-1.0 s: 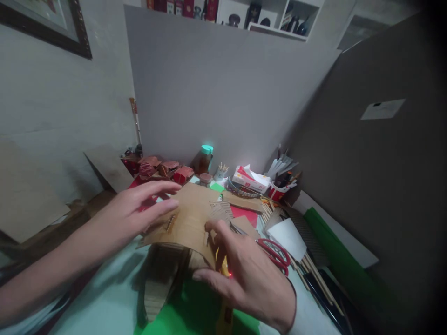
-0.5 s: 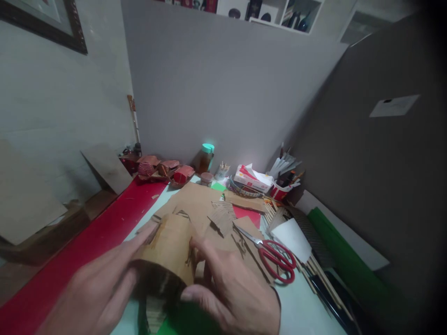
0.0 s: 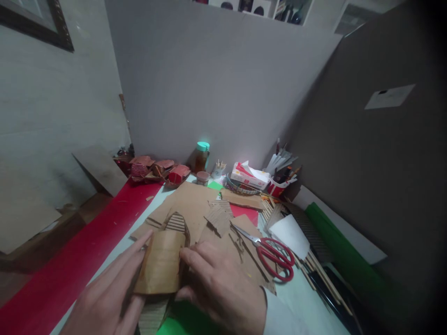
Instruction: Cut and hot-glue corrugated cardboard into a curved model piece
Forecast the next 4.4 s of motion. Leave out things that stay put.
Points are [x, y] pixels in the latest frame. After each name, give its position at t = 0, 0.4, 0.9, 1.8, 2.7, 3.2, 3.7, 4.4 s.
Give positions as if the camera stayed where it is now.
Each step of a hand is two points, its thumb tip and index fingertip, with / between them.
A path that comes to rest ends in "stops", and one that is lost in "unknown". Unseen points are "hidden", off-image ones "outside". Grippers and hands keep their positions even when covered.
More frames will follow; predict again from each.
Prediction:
cardboard boat model with curved roof: [162, 265] [165, 266] [165, 266] [166, 268] [201, 292] [194, 302] [197, 309] [197, 300]
left hand: [134, 282]/[150, 246] [147, 268]/[165, 246] [131, 275]/[158, 245] [156, 270]/[170, 246] [179, 282]/[203, 263] unknown
right hand: [168, 294]/[177, 263] [183, 273]/[183, 273] [182, 270]/[181, 267] [186, 268]/[191, 272] [221, 297]/[208, 300] [203, 307]/[192, 302] [214, 308]/[198, 293] outside/[203, 265]

